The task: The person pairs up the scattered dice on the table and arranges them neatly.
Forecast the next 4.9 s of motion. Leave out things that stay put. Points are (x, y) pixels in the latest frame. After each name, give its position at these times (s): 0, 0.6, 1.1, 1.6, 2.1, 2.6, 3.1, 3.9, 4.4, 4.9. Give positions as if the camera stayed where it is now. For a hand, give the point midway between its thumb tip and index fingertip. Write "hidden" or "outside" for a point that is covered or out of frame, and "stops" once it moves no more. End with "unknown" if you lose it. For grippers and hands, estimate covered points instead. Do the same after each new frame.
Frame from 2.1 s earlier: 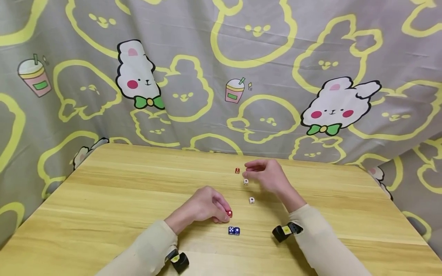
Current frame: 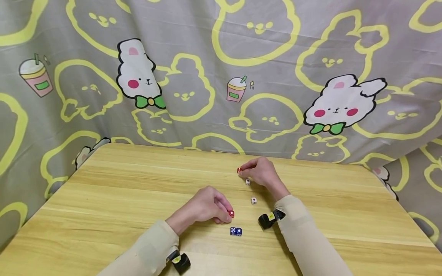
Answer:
red die: (239, 170) (240, 169) (243, 168) (243, 169) (245, 173) (247, 179) (248, 186) (243, 203) (241, 208) (239, 214)
right hand: (240, 173) (239, 172) (243, 170) (244, 171) (245, 175) (246, 182) (248, 189) (243, 207) (241, 214) (239, 219)

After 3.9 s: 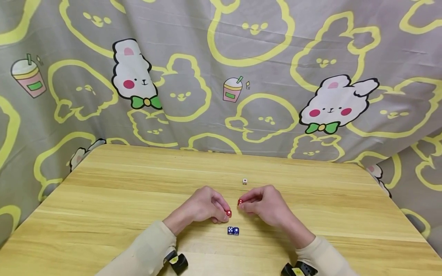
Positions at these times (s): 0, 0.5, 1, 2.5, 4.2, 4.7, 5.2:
red die: (240, 202) (238, 208) (236, 213) stops
right hand: (240, 206) (238, 213) (236, 218) stops

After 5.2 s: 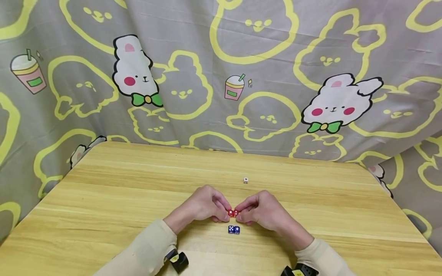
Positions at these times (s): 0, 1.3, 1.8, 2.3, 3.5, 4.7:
white die: (245, 180) (245, 180) (245, 180) (245, 180) (245, 180) (231, 200)
left hand: (230, 218) (232, 204) (239, 185) (244, 181) (247, 183) (232, 205)

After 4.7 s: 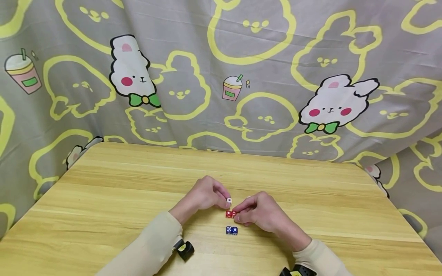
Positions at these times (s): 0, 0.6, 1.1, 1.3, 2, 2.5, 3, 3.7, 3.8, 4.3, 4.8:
right hand: (233, 218) (233, 218) (233, 218) (233, 219) (233, 219) (233, 219) (234, 216) (246, 197) (247, 196) (251, 198) (250, 204)

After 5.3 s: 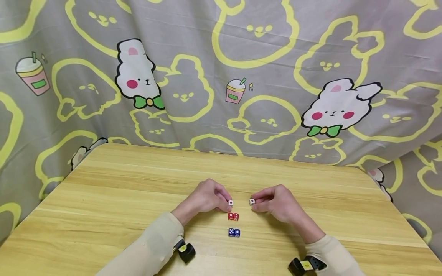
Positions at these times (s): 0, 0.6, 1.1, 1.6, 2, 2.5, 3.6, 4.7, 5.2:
white die: (252, 202) (252, 202) (251, 200) (248, 198) (245, 198) (240, 199) (236, 200) stops
right hand: (252, 206) (252, 205) (251, 204) (248, 201) (245, 200) (240, 203) (236, 205) stops

